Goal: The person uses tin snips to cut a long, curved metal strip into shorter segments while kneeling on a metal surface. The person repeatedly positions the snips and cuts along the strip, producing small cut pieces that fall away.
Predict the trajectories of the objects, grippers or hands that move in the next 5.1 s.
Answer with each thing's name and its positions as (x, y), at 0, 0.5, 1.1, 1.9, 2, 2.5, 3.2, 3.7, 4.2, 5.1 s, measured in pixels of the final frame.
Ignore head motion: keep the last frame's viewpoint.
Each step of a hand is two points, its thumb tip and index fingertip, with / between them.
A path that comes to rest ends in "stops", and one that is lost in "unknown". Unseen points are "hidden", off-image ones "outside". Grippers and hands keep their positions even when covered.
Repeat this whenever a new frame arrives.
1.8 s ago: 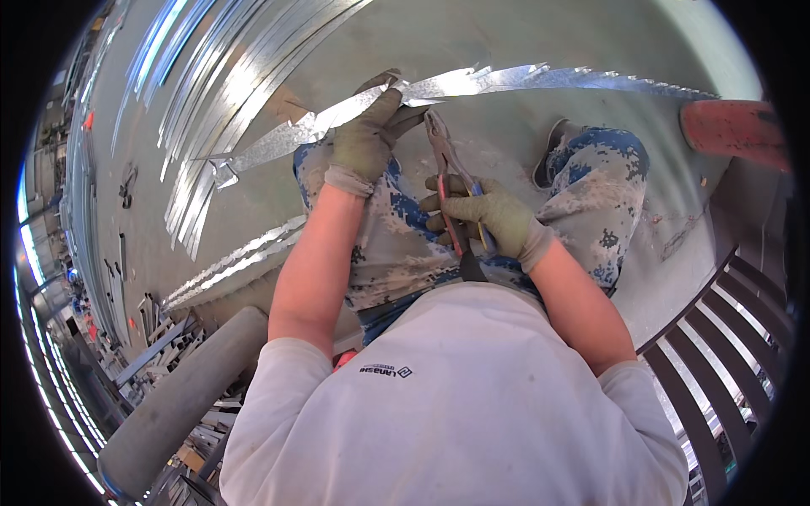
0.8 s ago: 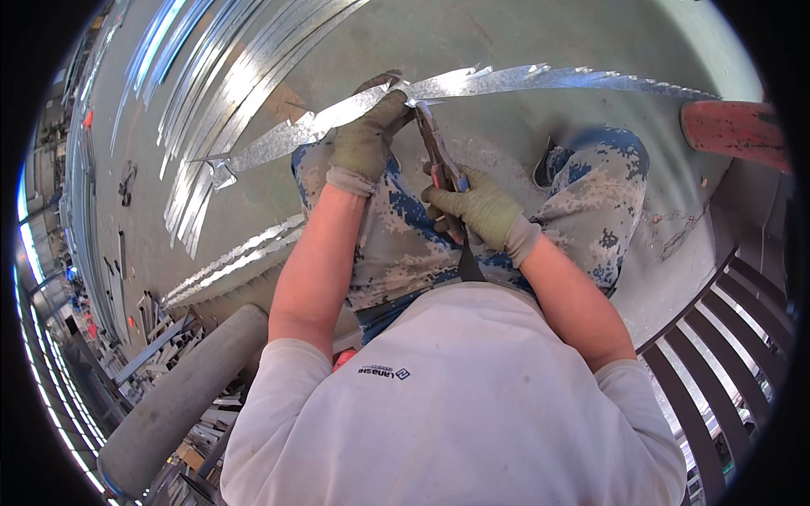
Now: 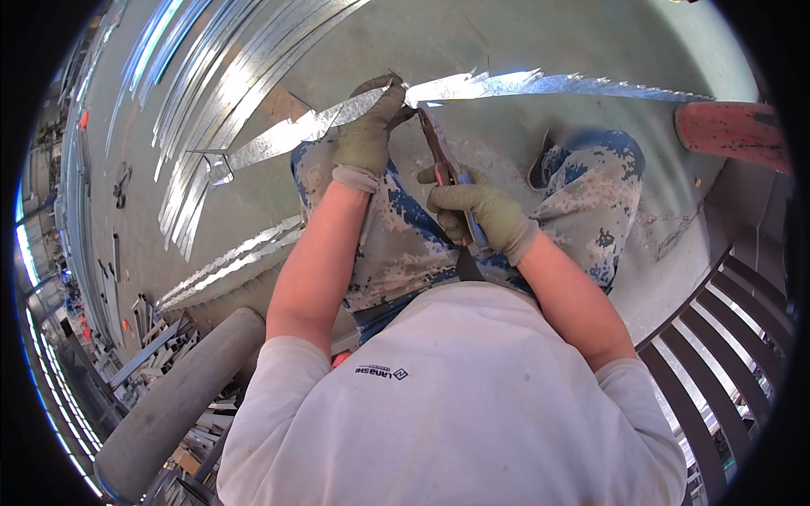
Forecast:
red and yellow handled pliers: (439, 154) (435, 150) (443, 142) (436, 133) (434, 131) (439, 139) (438, 127) (474, 152) (512, 112) (484, 85)
long notched shiny metal strip: (457, 86) (456, 84) (459, 85) (460, 76) (458, 75) (460, 82) (463, 75) (438, 72) (422, 92) (413, 94)
left hand: (398, 92)/(394, 81) (398, 90)/(395, 84) (407, 84)/(406, 82) (397, 82)/(398, 85) (389, 79)/(396, 85) (396, 78)/(397, 78) (398, 69)/(403, 82) (353, 84)/(360, 78) (342, 108)/(349, 101) (354, 89)/(379, 80)
right hand: (434, 192)/(426, 175) (429, 198)/(429, 178) (445, 189)/(461, 167) (442, 178)/(456, 153) (444, 175)/(456, 148) (433, 179)/(444, 147) (452, 175)/(464, 140) (466, 188)/(461, 161) (504, 130)/(495, 101) (474, 102)/(456, 77)

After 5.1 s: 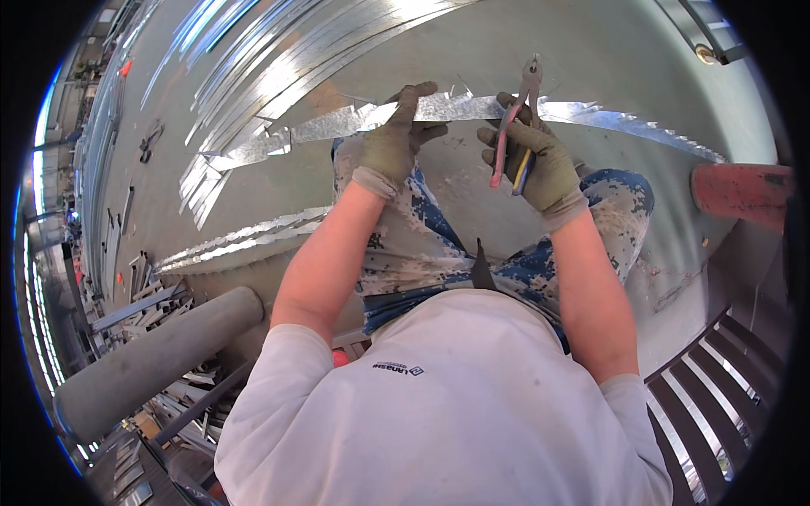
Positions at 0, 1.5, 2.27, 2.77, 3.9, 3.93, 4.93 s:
red and yellow handled pliers: (524, 111) (466, 162) (465, 161) (468, 159) (469, 162) (468, 162) (458, 162)
left hand: (413, 92)/(434, 90) (392, 87)/(420, 89) (394, 91)/(419, 91) (396, 96)/(417, 93) (412, 94)/(424, 85) (419, 96)/(430, 89) (441, 95)/(457, 107)
right hand: (514, 124)/(501, 100) (455, 186)/(459, 174) (453, 187)/(452, 191) (457, 189)/(458, 184) (461, 179)/(450, 182) (459, 180)/(449, 183) (452, 174)/(438, 179)

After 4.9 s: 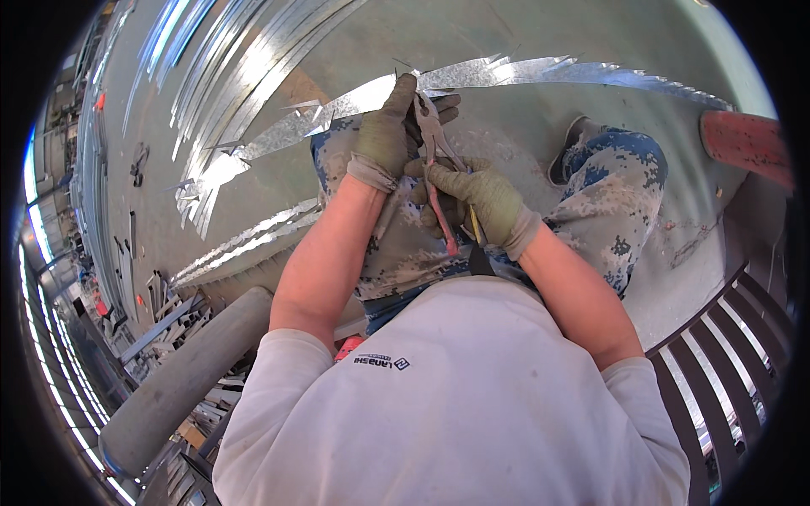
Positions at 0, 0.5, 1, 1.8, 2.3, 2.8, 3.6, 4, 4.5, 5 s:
red and yellow handled pliers: (437, 149) (438, 147) (452, 142) (451, 142) (453, 141) (447, 131) (453, 122) (455, 120) (454, 110) (491, 146)
long notched shiny metal strip: (439, 77) (442, 76) (445, 73) (444, 73) (443, 73) (441, 73) (452, 71) (453, 71) (456, 68) (430, 69)
left hand: (406, 74)/(429, 82) (403, 76)/(428, 82) (400, 74)/(423, 76) (406, 75)/(424, 76) (411, 73)/(426, 80) (418, 77)/(414, 76) (421, 65)/(398, 91) (421, 67)/(395, 94) (418, 62)/(398, 88) (378, 70)/(388, 73)
right hand: (430, 166)/(417, 171) (432, 167)/(417, 172) (441, 171)/(439, 170) (433, 173)/(437, 155) (434, 173)/(435, 142) (439, 171)/(443, 134) (458, 167)/(474, 132) (467, 164)/(475, 131) (477, 153)/(484, 122) (481, 174)/(481, 150)

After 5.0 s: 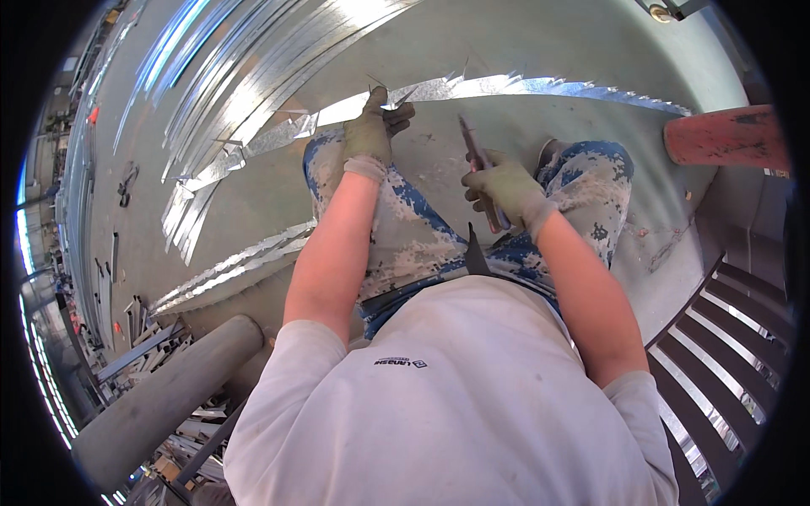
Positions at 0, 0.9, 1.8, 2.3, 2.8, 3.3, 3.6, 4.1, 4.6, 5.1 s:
red and yellow handled pliers: (477, 156) (493, 97) (433, 161) (431, 158) (433, 157) (432, 157) (430, 157) (443, 156) stops
long notched shiny metal strip: (424, 91) (391, 104) (413, 104) (412, 105) (413, 105) (415, 103) (418, 101) (426, 99) stops
left hand: (380, 90)/(387, 95) (343, 132)/(367, 107) (378, 93)/(394, 95) (374, 89)/(398, 92) (370, 91)/(399, 91) (371, 93)/(394, 87) (376, 92)/(397, 88) (392, 100)/(397, 87) (400, 104)/(396, 86) (409, 97)/(399, 89)
right hand: (470, 178)/(469, 161) (485, 108)/(472, 84) (428, 197)/(426, 174) (422, 190)/(423, 171) (421, 190)/(421, 178) (426, 185)/(417, 175) (420, 185)/(413, 177) (430, 183)/(429, 180) (429, 184)/(426, 167) (425, 189)/(423, 166)

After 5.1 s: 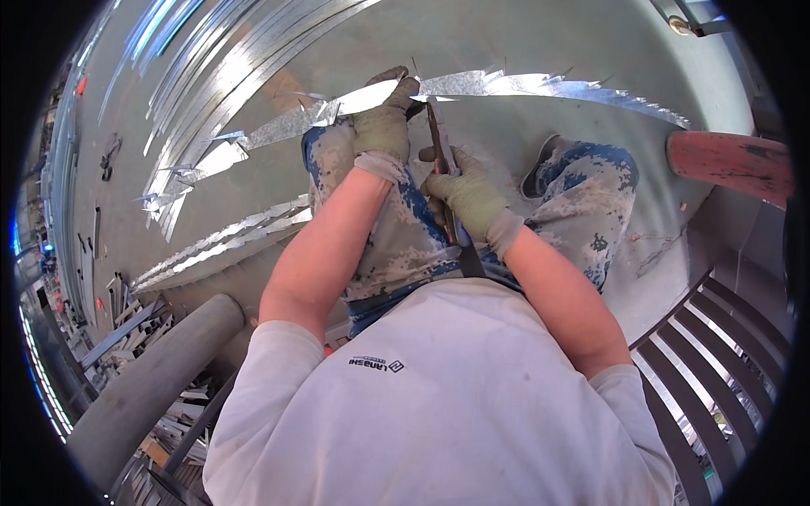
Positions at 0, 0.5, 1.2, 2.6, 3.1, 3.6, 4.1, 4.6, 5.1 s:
red and yellow handled pliers: (442, 145) (436, 134) (443, 134) (449, 154) (436, 145) (432, 140) (434, 142) (442, 140) (528, 138)
long notched shiny metal strip: (433, 86) (433, 84) (437, 81) (436, 78) (427, 80) (424, 81) (427, 85) (426, 84) (411, 88)
left hand: (414, 82)/(403, 72) (414, 80)/(406, 69) (416, 76)/(408, 67) (401, 76)/(400, 70) (400, 84)/(396, 76) (400, 90)/(397, 82) (399, 80)/(403, 74) (402, 79)/(406, 71) (369, 92)/(375, 81)
right hand: (425, 184)/(423, 158) (430, 174)/(448, 151) (433, 174)/(458, 138) (441, 190)/(434, 171) (424, 174)/(417, 163) (421, 162)/(414, 163) (423, 155)/(414, 164) (432, 159)/(427, 165) (520, 128)/(508, 121)

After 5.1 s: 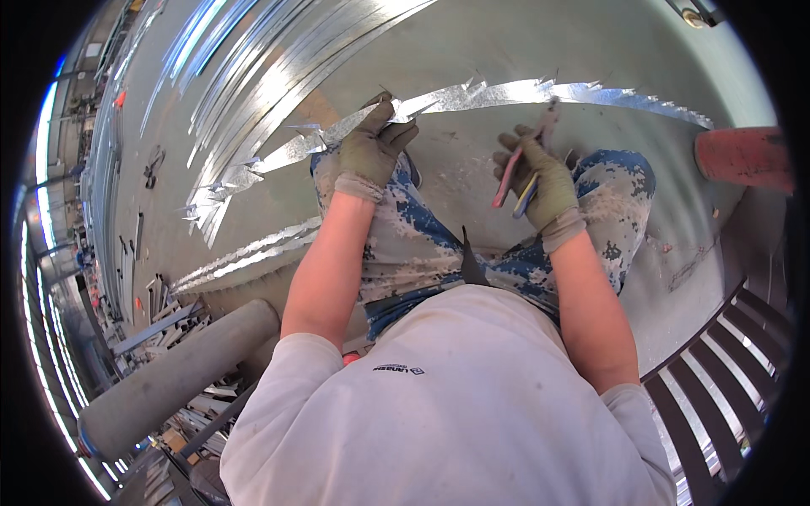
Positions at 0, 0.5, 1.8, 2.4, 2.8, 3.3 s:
red and yellow handled pliers: (535, 145) (528, 118) (404, 187) (397, 190) (399, 183) (404, 185)
long notched shiny metal strip: (420, 104) (391, 114) (382, 121) stops
left hand: (381, 110)/(387, 99) (342, 129)/(348, 113) (344, 119)/(354, 108) (344, 122)/(352, 108) (344, 121)/(354, 110) (348, 119)/(359, 108)
right hand: (524, 135)/(515, 130) (520, 105)/(513, 104) (396, 208)/(376, 202) (400, 207)/(375, 214) (396, 203)/(373, 203) (394, 210)/(390, 203)

